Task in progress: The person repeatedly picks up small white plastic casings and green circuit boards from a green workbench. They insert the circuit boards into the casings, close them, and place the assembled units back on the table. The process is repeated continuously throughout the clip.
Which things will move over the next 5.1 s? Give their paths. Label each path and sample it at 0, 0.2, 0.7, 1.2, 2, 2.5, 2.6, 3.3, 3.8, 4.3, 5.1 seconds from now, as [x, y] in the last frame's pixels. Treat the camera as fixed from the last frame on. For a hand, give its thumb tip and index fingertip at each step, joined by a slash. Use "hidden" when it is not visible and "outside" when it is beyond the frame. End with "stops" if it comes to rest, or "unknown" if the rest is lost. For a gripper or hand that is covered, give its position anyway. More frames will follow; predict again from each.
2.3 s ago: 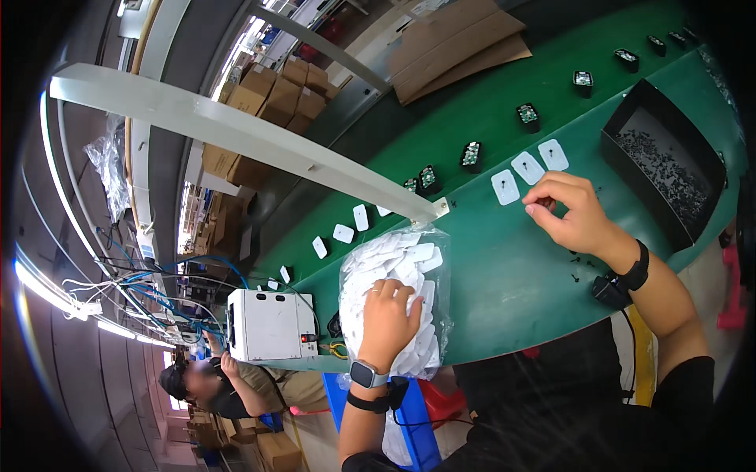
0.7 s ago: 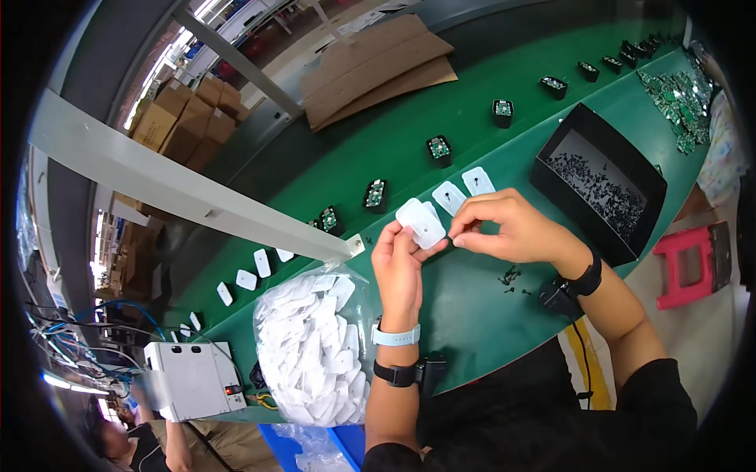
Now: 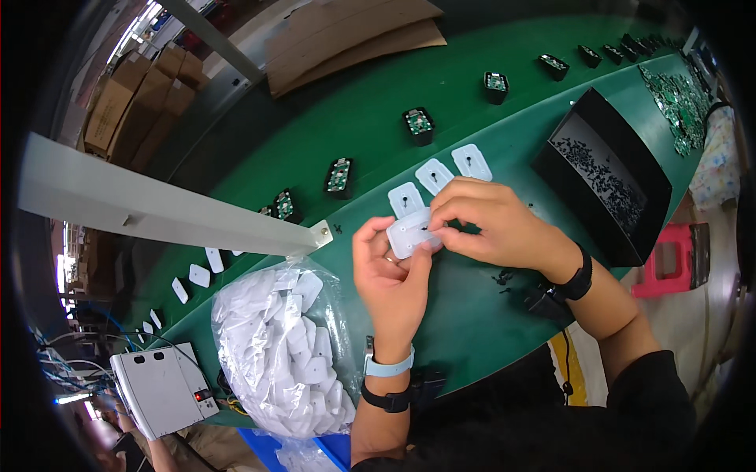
white plastic cover: [412, 234] [417, 236] [413, 245] [415, 247] [407, 251] [406, 211] [406, 205] [388, 205] [388, 208] [389, 212] [402, 213]
black casing with circuit board: [266, 212] [266, 212] [266, 212] [266, 212] [266, 212] [266, 212] [266, 212] [294, 237] [343, 276] [417, 213] [417, 213]
small black pin: [426, 229] [428, 230] [427, 235] [433, 241] [424, 250] [407, 213] [404, 208] [388, 204] [389, 206] stops
left hand: [427, 242]/[392, 216] [431, 245]/[401, 215] [429, 249]/[400, 221] [431, 252]/[406, 224] [409, 253]/[381, 235] [406, 236]/[390, 212] [393, 216]/[390, 200] [384, 211]/[381, 203] [357, 221]/[358, 200] [379, 227]/[383, 200] [409, 239]/[400, 214]
right hand: [444, 236]/[442, 225] [448, 235]/[447, 228] [449, 237]/[450, 234] [453, 243]/[454, 237] [443, 247]/[437, 224] [304, 312]/[287, 301] [270, 301]/[260, 288] [253, 242]/[250, 229] [350, 293]/[319, 235] [420, 208]/[415, 186] [422, 216]/[414, 195]

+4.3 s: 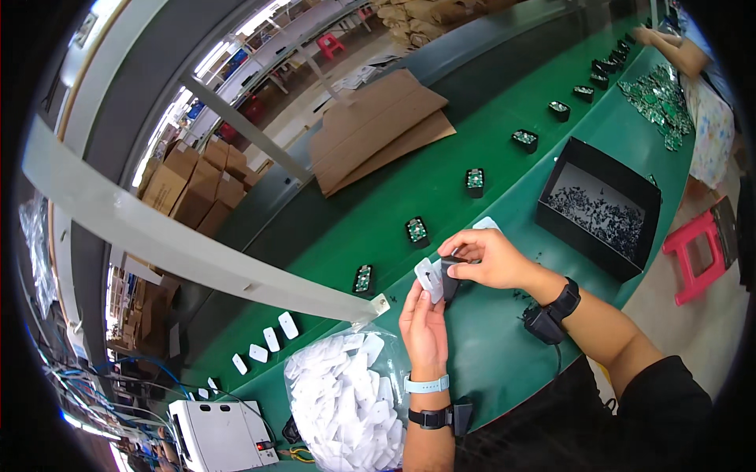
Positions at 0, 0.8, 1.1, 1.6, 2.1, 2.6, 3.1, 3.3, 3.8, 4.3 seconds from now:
white plastic cover: [429, 280] [439, 277] [431, 280] [434, 292] [440, 314] [443, 284] [421, 229] [426, 231] [411, 247] [411, 247]
black casing with circuit board: [450, 277] [450, 276] [442, 270] [437, 275] [438, 300] [439, 266] [433, 229] [438, 230] hidden hidden
left hand: [422, 291]/[423, 271] [446, 297]/[437, 280] [443, 292]/[417, 277] [443, 302]/[414, 291] [457, 307]/[417, 312] [435, 296]/[427, 285] [453, 284]/[451, 277] [444, 289]/[441, 286] [385, 335]/[375, 328] [307, 336]/[297, 337]
right hand: [451, 272]/[445, 257] [451, 277]/[444, 263] [445, 288]/[438, 265] [450, 301]/[448, 279] [449, 315]/[452, 300] [450, 289]/[446, 264] [428, 225]/[421, 210] [433, 227]/[423, 213] [479, 259]/[481, 256] [452, 276]/[461, 261]

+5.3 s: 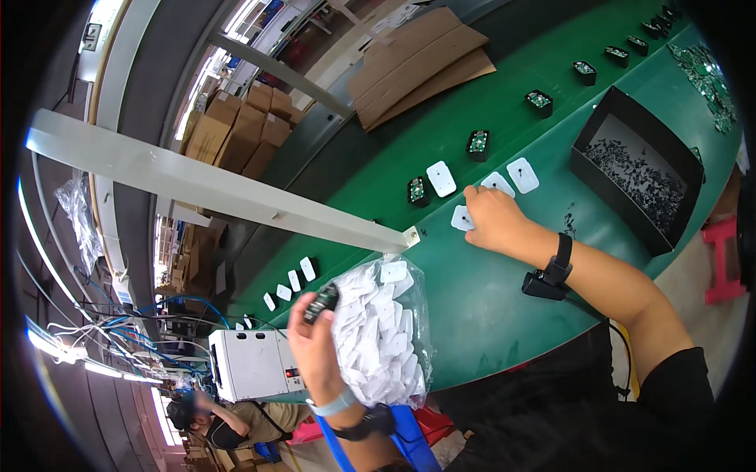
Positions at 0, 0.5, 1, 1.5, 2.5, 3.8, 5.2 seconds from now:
white plastic cover: [464, 218] [433, 296] [432, 322] [427, 310] [412, 313] [310, 265] [322, 264]
white plastic cover: [497, 184] [497, 184] [497, 184] [497, 184] [497, 184] [497, 184] [445, 263]
black casing with circuit board: [320, 303] [418, 321] [409, 335] [395, 339] [406, 328] [305, 273] hidden
black casing with circuit board: [383, 222] [383, 222] [383, 222] [383, 222] [383, 222] [383, 222] [408, 319]
left hand: [330, 314]/[312, 294] [421, 339]/[417, 310] [407, 357]/[409, 321] [388, 346]/[384, 315] [416, 329]/[390, 311] [307, 261]/[304, 258] [388, 336]/[384, 303]
right hand: [473, 233]/[476, 205] [451, 311]/[434, 283] [430, 307]/[422, 316] [432, 311]/[418, 299] [433, 332]/[410, 312] [442, 304]/[438, 302] [459, 274]/[445, 244]

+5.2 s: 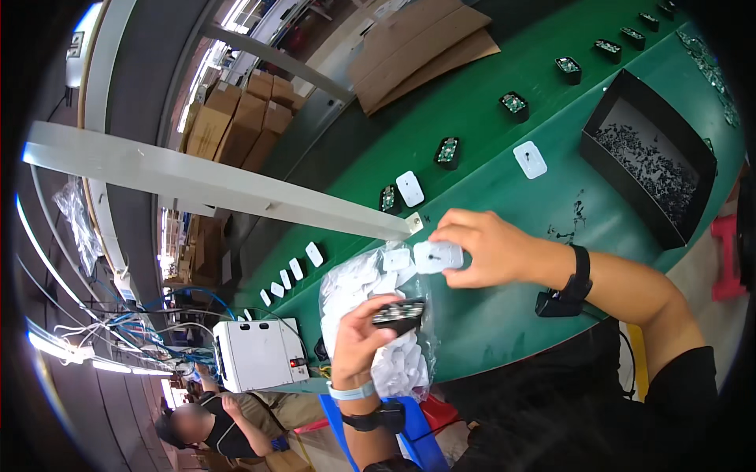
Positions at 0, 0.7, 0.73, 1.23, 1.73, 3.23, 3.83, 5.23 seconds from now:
white plastic cover: [438, 256] [438, 307] [438, 307] [436, 289] [425, 281] [368, 279] [338, 250] [326, 246]
white plastic cover: [529, 159] [529, 159] [529, 159] [529, 159] [529, 159] [529, 159] [534, 155] [464, 291]
black casing with circuit board: [398, 315] [418, 326] [417, 325] [408, 320] [424, 297] [368, 287] hidden hidden
black casing with circuit board: [390, 198] [390, 198] [390, 198] [390, 198] [390, 198] [390, 198] [390, 198] [456, 329]
left hand: [379, 332]/[376, 297] [407, 345]/[415, 311] [407, 344]/[415, 310] [395, 330]/[395, 298] [417, 298]/[411, 274] [357, 275]/[351, 262] [330, 238]/[328, 230] [441, 349]/[438, 313]
right hand: [453, 267]/[439, 235] [437, 287]/[428, 302] [438, 288]/[427, 301] [440, 289]/[424, 282] [437, 301]/[418, 277] [444, 298]/[436, 282] [534, 168]/[545, 145] [478, 305]/[456, 275]

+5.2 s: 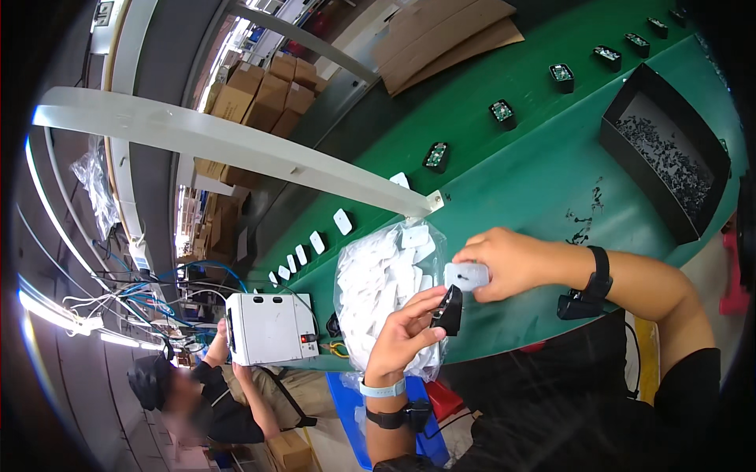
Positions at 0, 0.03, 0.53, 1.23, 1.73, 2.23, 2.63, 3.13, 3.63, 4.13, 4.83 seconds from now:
white plastic cover: [467, 276] [465, 281] [457, 290] [455, 261] [448, 269] [441, 260] [447, 249] [502, 129] [512, 108] [491, 122] [491, 122]
black casing with circuit board: [448, 310] [448, 311] [433, 310] [409, 294] [441, 278] [443, 269] [445, 264] [511, 135] [519, 114] hidden hidden
left hand: [439, 333]/[439, 297] [443, 336]/[444, 299] [427, 328]/[432, 295] [407, 311]/[397, 276] [436, 286]/[422, 265] [438, 276]/[421, 257] [442, 270]/[425, 252] [501, 205]/[479, 193] [448, 249]/[443, 238] [405, 244]/[400, 234] [495, 194]/[491, 180]
right hand: [480, 291]/[460, 259] [480, 299]/[459, 267] [458, 270]/[446, 287] [461, 258]/[443, 247] [457, 273]/[442, 254] [457, 273]/[439, 253] [464, 272]/[451, 252] [508, 154]/[512, 137] [511, 121]/[514, 107] [588, 232]/[585, 231] [582, 253]/[587, 247]

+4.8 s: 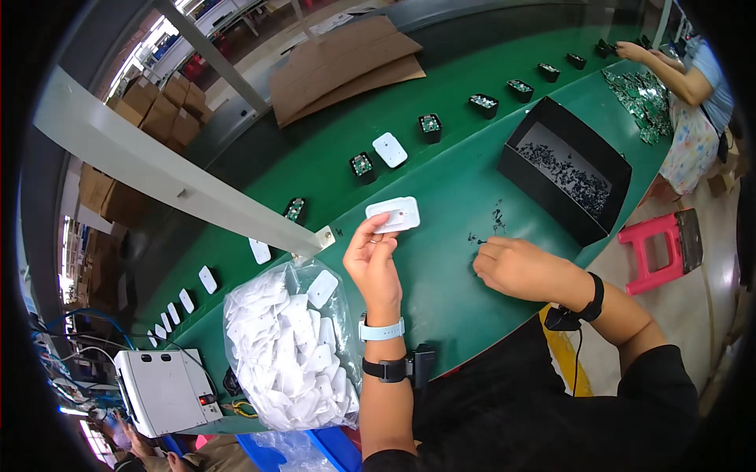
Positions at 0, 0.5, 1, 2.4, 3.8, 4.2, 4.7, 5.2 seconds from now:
white plastic cover: [392, 215] [388, 225] [399, 228] [401, 230] [365, 228] [368, 222] [370, 218] [389, 215]
black casing with circuit board: [294, 210] [294, 210] [294, 210] [294, 210] [357, 178] [421, 189] [410, 202] [407, 206]
small black pin: [480, 242] [405, 219] [411, 217] [403, 228] [363, 222] [366, 216] [368, 214] hidden
left hand: [389, 227]/[384, 214] [394, 228]/[370, 212] [398, 228]/[387, 213] [400, 230]/[390, 219] [363, 229]/[369, 221] [353, 231]/[368, 209] [361, 229]/[363, 207] [391, 231]/[382, 210]
right hand: [485, 275]/[488, 269] [418, 218]/[409, 213] [420, 219]/[417, 204] [415, 223]/[412, 203] [368, 204]/[349, 176] [431, 157]/[397, 168] [421, 193]/[404, 182] [410, 210]/[404, 193]

